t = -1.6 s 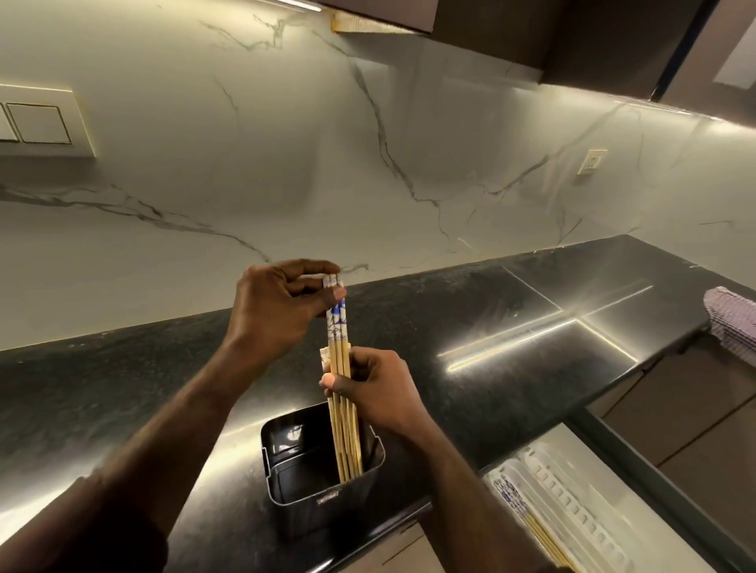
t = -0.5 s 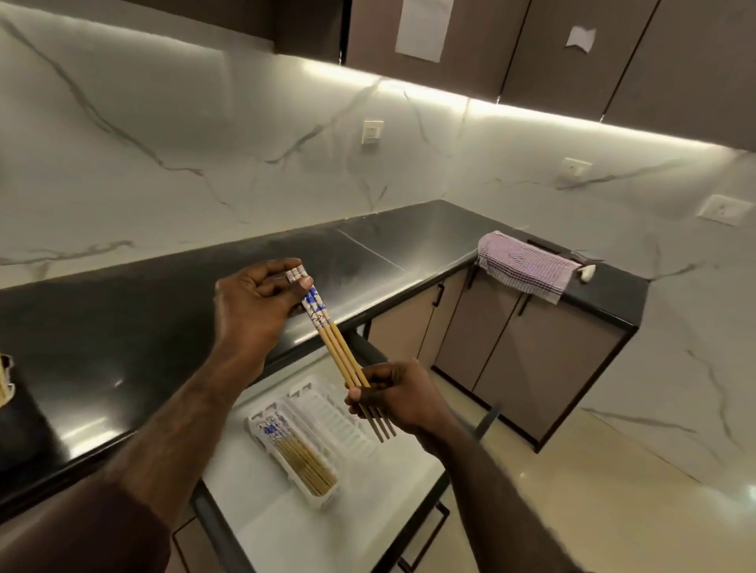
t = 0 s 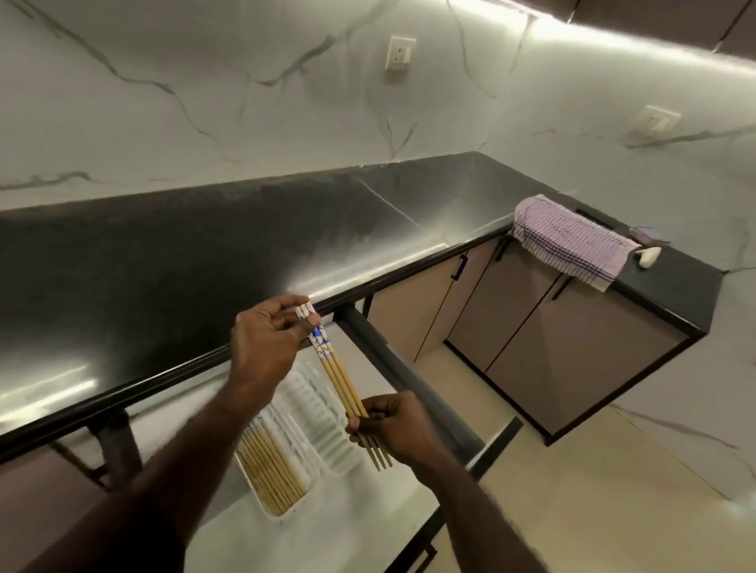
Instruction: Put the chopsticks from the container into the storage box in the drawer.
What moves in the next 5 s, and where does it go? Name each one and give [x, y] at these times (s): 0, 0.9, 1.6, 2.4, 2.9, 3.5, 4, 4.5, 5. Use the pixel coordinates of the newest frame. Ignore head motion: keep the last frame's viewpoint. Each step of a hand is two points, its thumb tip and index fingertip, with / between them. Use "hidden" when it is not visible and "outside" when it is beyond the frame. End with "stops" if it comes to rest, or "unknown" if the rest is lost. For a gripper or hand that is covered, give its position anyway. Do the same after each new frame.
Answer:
bunch of wooden chopsticks with blue-white tops: [344, 385] [317, 408] [311, 429] [312, 435] [308, 430] stops
left hand: [314, 320]/[309, 299] [301, 383]/[287, 366] [308, 427]/[300, 410] [307, 425]/[298, 417] [313, 408]/[310, 408] [299, 367]/[298, 331] outside outside outside
right hand: [348, 418]/[346, 416] [329, 428]/[322, 431] [312, 434]/[314, 438] [319, 438]/[312, 429] [339, 415]/[331, 402] [345, 355]/[332, 336] outside outside outside

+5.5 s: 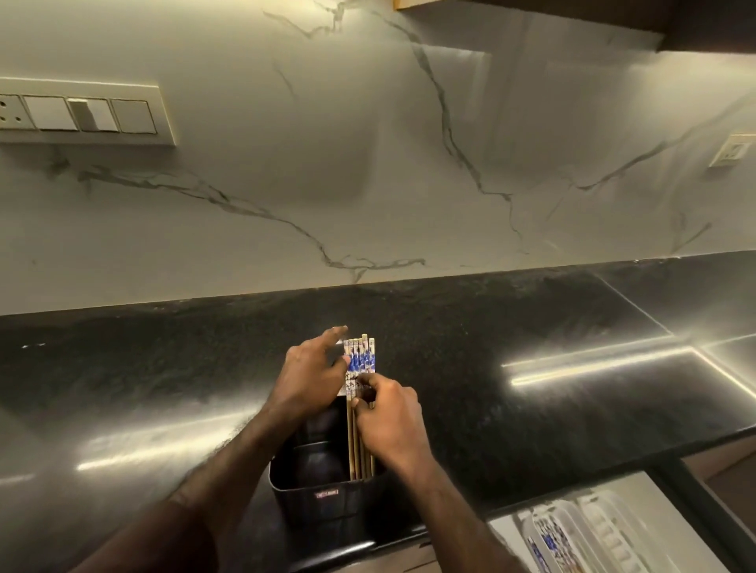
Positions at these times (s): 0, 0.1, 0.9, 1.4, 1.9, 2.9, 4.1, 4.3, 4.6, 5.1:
bunch of wooden chopsticks with blue-white tops: [353, 410] [353, 410] [336, 396] [388, 389] outside outside outside outside stops
left hand: [346, 357]/[344, 322] [347, 355]/[343, 322] [347, 337]/[350, 310] [419, 316]/[426, 274] outside outside [640, 543]/[614, 505] [632, 554]/[609, 515] [632, 567]/[617, 549] [627, 561]/[623, 550]
right hand: [358, 395]/[354, 371] [357, 397]/[354, 369] [335, 380]/[338, 371] [386, 391]/[382, 375] outside/[666, 550] outside outside outside outside outside

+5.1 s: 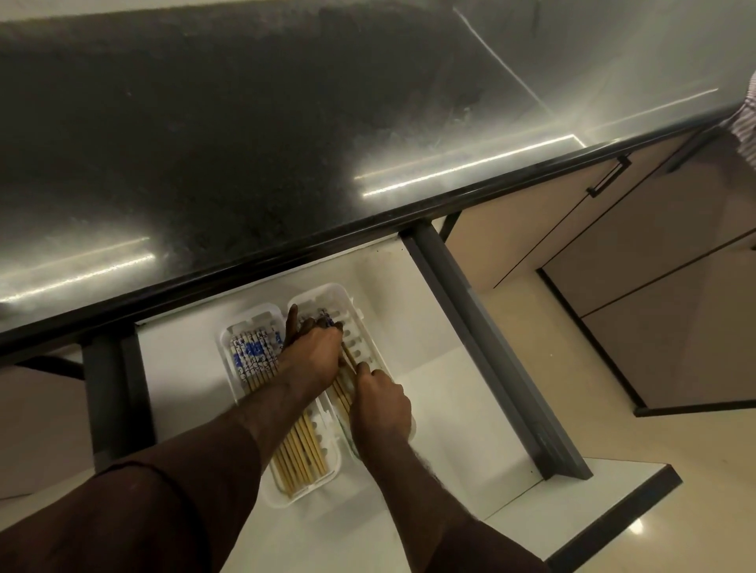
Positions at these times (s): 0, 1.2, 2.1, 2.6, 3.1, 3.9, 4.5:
bunch of wooden chopsticks with blue-white tops: [351, 377] [348, 393] stops
left hand: [335, 351]/[340, 341] [345, 349]/[346, 350] [64, 508]/[37, 305] unknown
right hand: [341, 396]/[354, 369] [356, 386]/[357, 363] [322, 556]/[263, 415] unknown

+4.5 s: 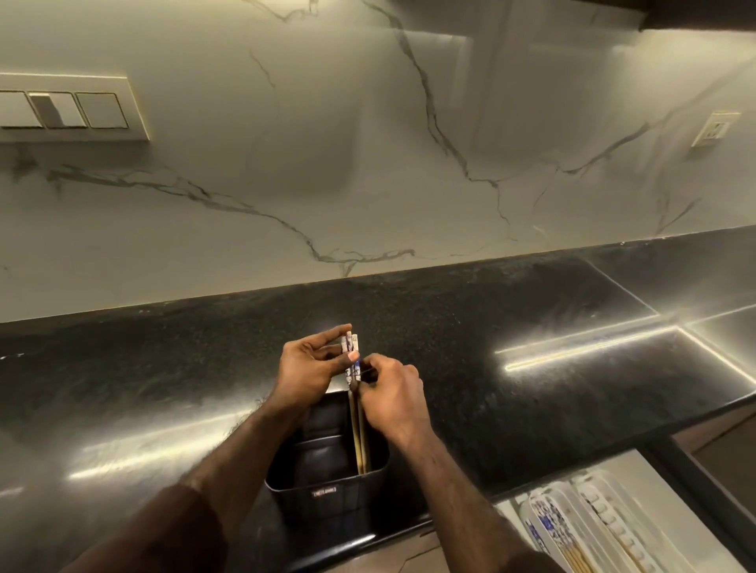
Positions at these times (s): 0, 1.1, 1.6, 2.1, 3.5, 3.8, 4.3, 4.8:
bunch of wooden chopsticks with blue-white tops: [357, 405] [348, 384] [334, 325] [530, 420] [737, 538] [682, 546] [652, 557] outside
left hand: [357, 358]/[351, 328] [351, 323]/[354, 297] [346, 228]/[352, 190] [547, 284]/[568, 246] [736, 476]/[710, 445] [682, 506]/[675, 491] [647, 522]/[622, 494] [637, 540]/[630, 527]
right hand: [358, 377]/[354, 367] [341, 377]/[340, 360] [332, 358]/[330, 342] [521, 478]/[503, 457] [741, 572]/[731, 570] outside outside outside

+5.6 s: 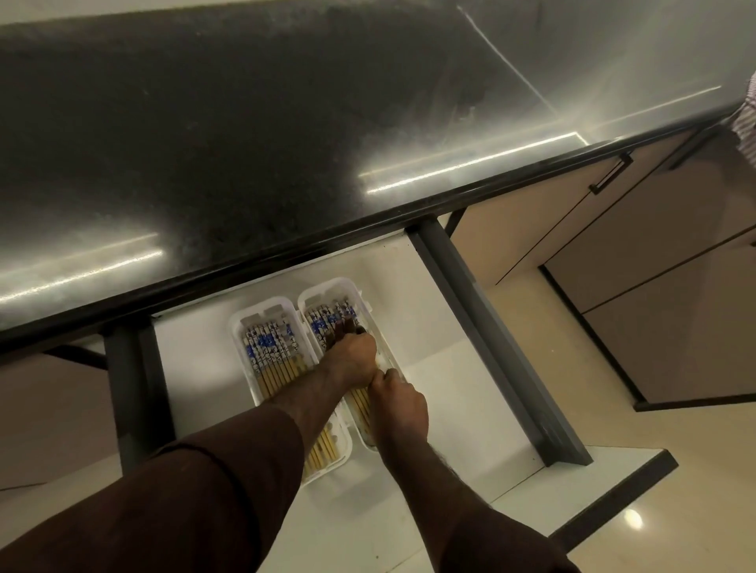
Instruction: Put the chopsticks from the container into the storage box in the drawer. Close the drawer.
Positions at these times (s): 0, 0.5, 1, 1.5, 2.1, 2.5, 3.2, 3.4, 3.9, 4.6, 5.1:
bunch of wooden chopsticks with blue-white tops: [367, 378] [372, 378] [374, 375] [381, 397] [381, 397] [381, 397] [381, 397] [381, 397] [381, 397] hidden hidden
white-lined kitchen drawer with black handle: [354, 405] [354, 405] [354, 405] [354, 405] [354, 405] [346, 423] [340, 402] [324, 376] [302, 322] [293, 288] [293, 284]
left hand: [368, 365]/[365, 364] [363, 365]/[365, 366] [360, 363]/[366, 340] [354, 398]/[351, 329] outside outside outside outside [280, 474]/[225, 434] [243, 359]/[188, 323] [235, 340]/[185, 305]
right hand: [357, 398]/[373, 374] [380, 388]/[378, 389] [372, 404]/[372, 380] [403, 404]/[406, 376] outside outside outside/[400, 557] [398, 534]/[386, 516] [347, 411]/[338, 397] [308, 312]/[304, 306] [305, 306]/[298, 292]

